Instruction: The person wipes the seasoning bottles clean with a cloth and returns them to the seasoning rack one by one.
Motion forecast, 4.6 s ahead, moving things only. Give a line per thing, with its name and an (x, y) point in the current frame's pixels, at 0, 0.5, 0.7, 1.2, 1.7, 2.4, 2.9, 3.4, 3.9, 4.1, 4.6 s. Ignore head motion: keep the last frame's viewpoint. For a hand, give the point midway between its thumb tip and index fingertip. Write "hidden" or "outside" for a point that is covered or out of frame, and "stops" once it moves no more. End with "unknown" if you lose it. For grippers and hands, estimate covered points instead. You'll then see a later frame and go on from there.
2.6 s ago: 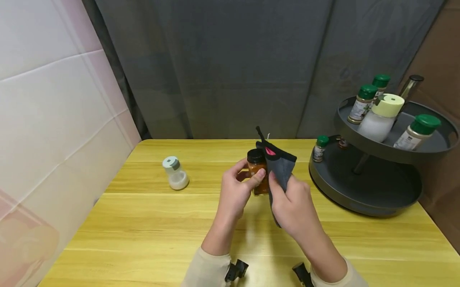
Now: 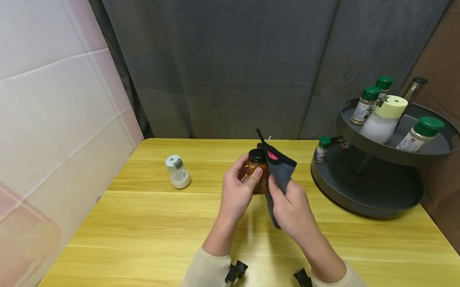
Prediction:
folded gray cloth: (280, 171) (280, 179) (285, 168) (275, 187) (278, 171) (277, 176) (283, 168) (284, 169) (280, 177) (281, 168) (283, 170)
right hand: (257, 173) (261, 174) (264, 164) (259, 177) (256, 172) (256, 173) (263, 165) (263, 165) (261, 171) (260, 168) (263, 167)

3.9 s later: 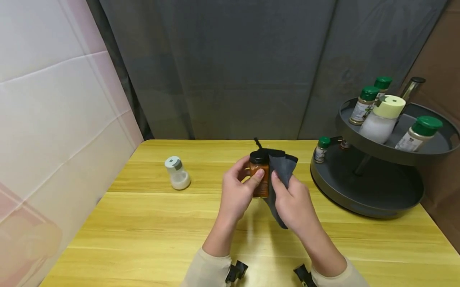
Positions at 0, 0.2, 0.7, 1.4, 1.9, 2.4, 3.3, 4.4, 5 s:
orange spice jar with black lid: (259, 174) (259, 174) (260, 175) (256, 168) (252, 168) stops
folded gray cloth: (279, 177) (279, 168) (281, 170) (276, 194) (274, 196) (268, 201) (269, 197) (270, 193) (271, 194)
left hand: (251, 163) (252, 163) (252, 164) (246, 158) (244, 158) (244, 158) (246, 158) (239, 156) (242, 157)
right hand: (260, 171) (259, 169) (261, 167) (276, 171) (281, 177) (272, 177) (263, 173) (275, 169) (272, 169)

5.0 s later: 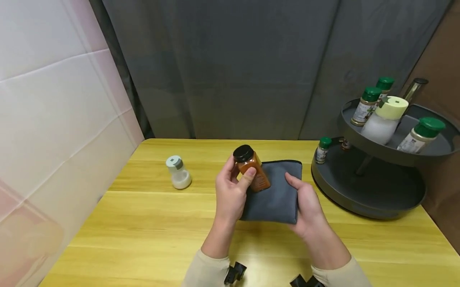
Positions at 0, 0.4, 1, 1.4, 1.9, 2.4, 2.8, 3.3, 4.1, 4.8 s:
orange spice jar with black lid: (252, 168) (255, 165) (257, 166) (256, 166) (252, 168) (250, 167) (251, 166) (253, 167) (246, 166) (261, 177)
folded gray cloth: (272, 194) (278, 189) (274, 195) (277, 191) (279, 193) (278, 193) (281, 192) (282, 194) (270, 201) (281, 169)
left hand: (243, 158) (246, 156) (248, 156) (247, 157) (244, 158) (242, 157) (242, 156) (245, 157) (237, 156) (255, 168)
right hand: (274, 169) (279, 166) (272, 170) (276, 168) (282, 169) (280, 168) (284, 168) (284, 170) (270, 173) (264, 162)

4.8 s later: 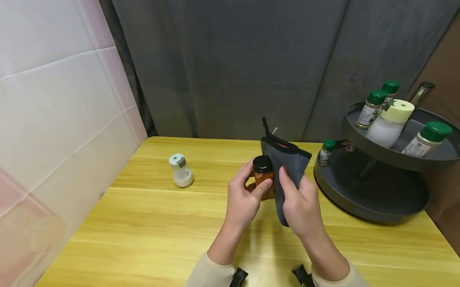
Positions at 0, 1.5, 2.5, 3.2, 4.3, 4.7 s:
orange spice jar with black lid: (264, 177) (330, 155) (335, 169) hidden hidden (337, 166)
folded gray cloth: (285, 169) (332, 235) (337, 230) (313, 199) (302, 167) (299, 170)
left hand: (258, 168) (320, 150) (326, 156) (271, 147) (206, 150) (173, 148)
right hand: (268, 162) (329, 208) (334, 205) (312, 177) (300, 148) (295, 152)

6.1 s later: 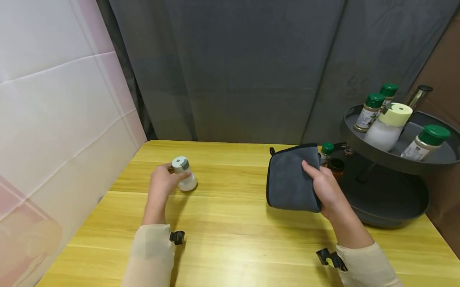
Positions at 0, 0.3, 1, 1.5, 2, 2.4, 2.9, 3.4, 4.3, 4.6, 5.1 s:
folded gray cloth: (294, 179) (292, 179) (295, 172) (289, 161) (264, 166) (260, 168) (261, 161) (260, 158) (256, 155) (256, 146) (257, 147)
glass salt shaker with pale blue lid: (184, 174) (194, 166) (237, 168) (266, 188) (260, 194) (256, 197) (253, 188) (255, 187) (252, 184) (252, 176) (254, 179)
left hand: (174, 168) (187, 160) (230, 155) (265, 181) (258, 184) (254, 181) (254, 174) (254, 173) (250, 170) (253, 165) (256, 169)
right hand: (288, 162) (286, 162) (293, 154) (272, 168) (254, 169) (252, 171) (253, 169) (253, 165) (250, 163) (250, 159) (248, 155)

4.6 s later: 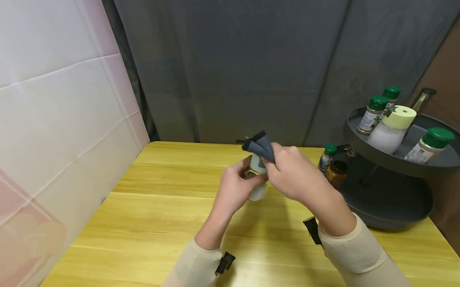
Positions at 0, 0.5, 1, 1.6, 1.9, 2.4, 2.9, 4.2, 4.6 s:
folded gray cloth: (260, 147) (261, 149) (279, 163) (290, 167) (279, 181) (279, 167) (283, 163) (272, 191) (289, 175)
glass salt shaker with pale blue lid: (257, 178) (259, 181) (261, 176) (268, 181) (259, 172) (258, 172) (261, 176) (248, 170) (250, 174)
left hand: (256, 167) (260, 170) (258, 163) (263, 168) (254, 161) (256, 161) (256, 164) (235, 154) (244, 162)
right hand: (254, 160) (252, 157) (261, 166) (272, 165) (259, 179) (259, 170) (263, 162) (258, 181) (283, 162)

